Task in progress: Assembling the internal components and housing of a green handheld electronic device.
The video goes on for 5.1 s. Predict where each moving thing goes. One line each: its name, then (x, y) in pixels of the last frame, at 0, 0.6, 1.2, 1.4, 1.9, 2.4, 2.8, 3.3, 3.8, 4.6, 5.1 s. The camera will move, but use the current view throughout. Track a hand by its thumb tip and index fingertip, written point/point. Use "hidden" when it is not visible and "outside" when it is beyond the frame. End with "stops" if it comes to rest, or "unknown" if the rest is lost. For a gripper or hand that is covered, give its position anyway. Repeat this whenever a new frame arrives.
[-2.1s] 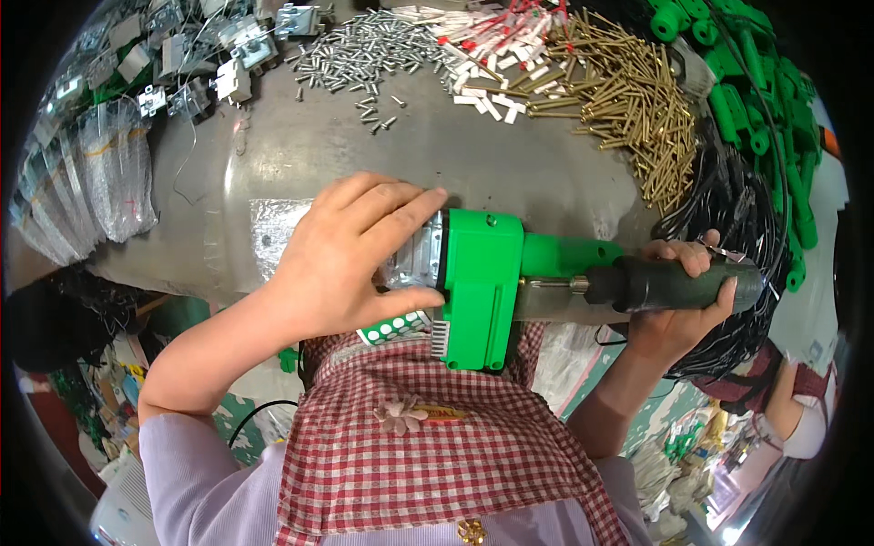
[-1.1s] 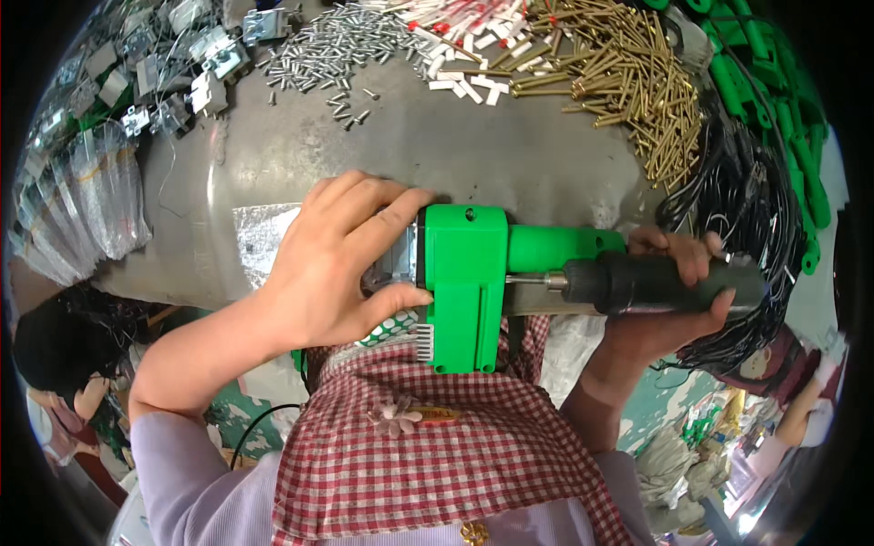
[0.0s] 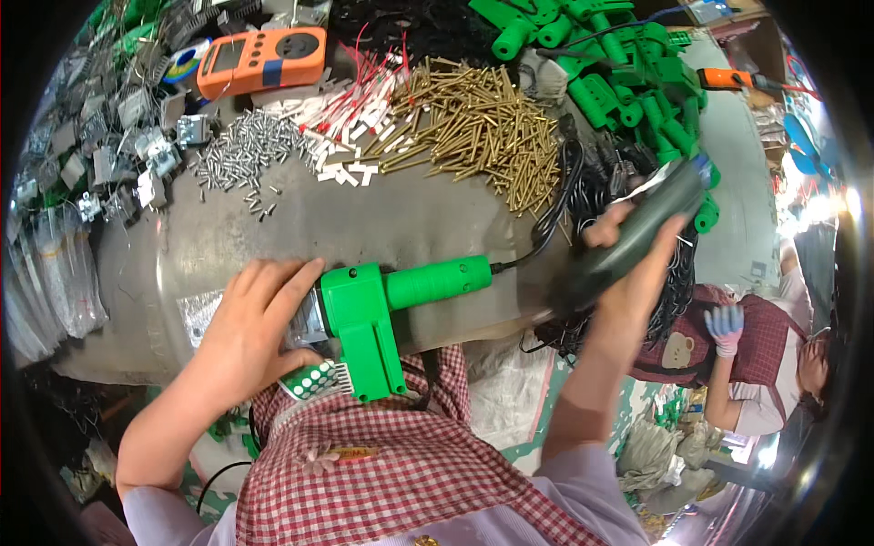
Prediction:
green handheld device with black cord: (362, 314) (292, 266) hidden (118, 501) (177, 420) (148, 456) hidden hidden hidden hidden hidden
dark electric screwdriver: (631, 235) (659, 169) stops
bubble-wrapped metal heating plate with white wires: (71, 270) (71, 270) (71, 270) (71, 270) (71, 270) (71, 270) (69, 271) (238, 306) (220, 326) (235, 319) (234, 313)
black plastic ring: hidden hidden hidden hidden hidden (320, 257) (379, 271) (393, 250) (422, 253) (347, 296) (345, 296)
left hand: (319, 351)/(318, 266) (231, 307)/(228, 227) unknown
right hand: (685, 219)/(628, 195) (583, 123)/(583, 108) (477, 71)/(470, 59) (477, 36)/(463, 23) (468, 30)/(475, 12) (348, 264)/(302, 213) (398, 291)/(375, 247) (409, 279)/(391, 238) (429, 285)/(427, 236) (340, 316)/(357, 244) (350, 281)/(340, 266)

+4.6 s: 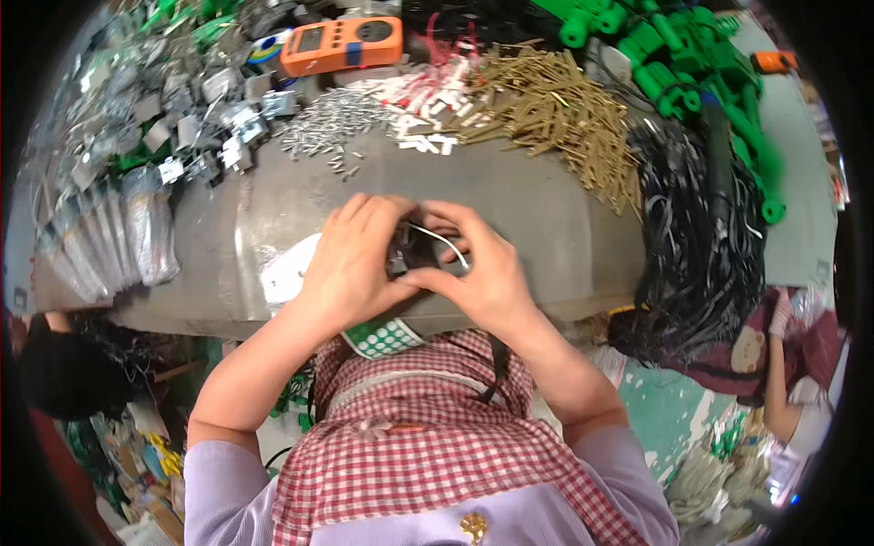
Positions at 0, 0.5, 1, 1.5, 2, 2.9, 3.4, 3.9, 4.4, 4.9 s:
bubble-wrapped metal heating plate with white wires: (311, 269) (311, 258) (313, 257) (313, 255) (359, 256) stops
black plastic ring: (421, 253) (419, 251) (402, 263) (408, 256) (426, 248) stops
green plastic housing shell: hidden hidden (776, 175) (814, 174) (684, 145) (742, 239) (330, 149) (371, 127) (368, 134) (384, 142)
green plastic housing shell: hidden hidden hidden hidden (627, 97) (597, 44) (581, 69) stops
long brass screws: hidden hidden hidden hidden hidden hidden (612, 193) (534, 129) (445, 142) (458, 182)
left hand: (414, 276)/(410, 208) (425, 274)/(420, 169) (402, 271)/(403, 221) (421, 300)/(416, 229) (485, 239)/(488, 110) (583, 141)/outside (349, 199)/(338, 134) (369, 172)/(351, 135) (374, 178)/(365, 139) (391, 198)/(383, 149)
right hand: (413, 273)/(432, 208) (424, 240)/(416, 223) (637, 159)/(647, 152) (770, 207)/(801, 207) (740, 181)/(701, 147) (664, 264)/(699, 207) (620, 205)/(614, 192) (536, 138)/(537, 123) (461, 146)/(449, 123) (464, 176)/(450, 161)

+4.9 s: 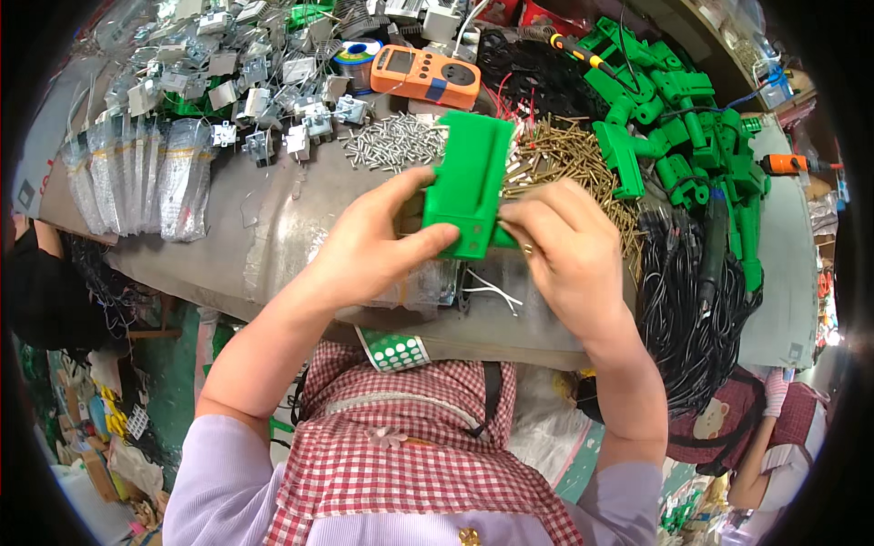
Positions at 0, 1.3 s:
green plastic housing shell: (471, 187) (542, 205)
long brass screws: (516, 238) (470, 268)
left hand: (454, 235)/(450, 187) (491, 295)/(486, 187)
right hand: (520, 233)/(516, 218) (572, 265)/(573, 214)

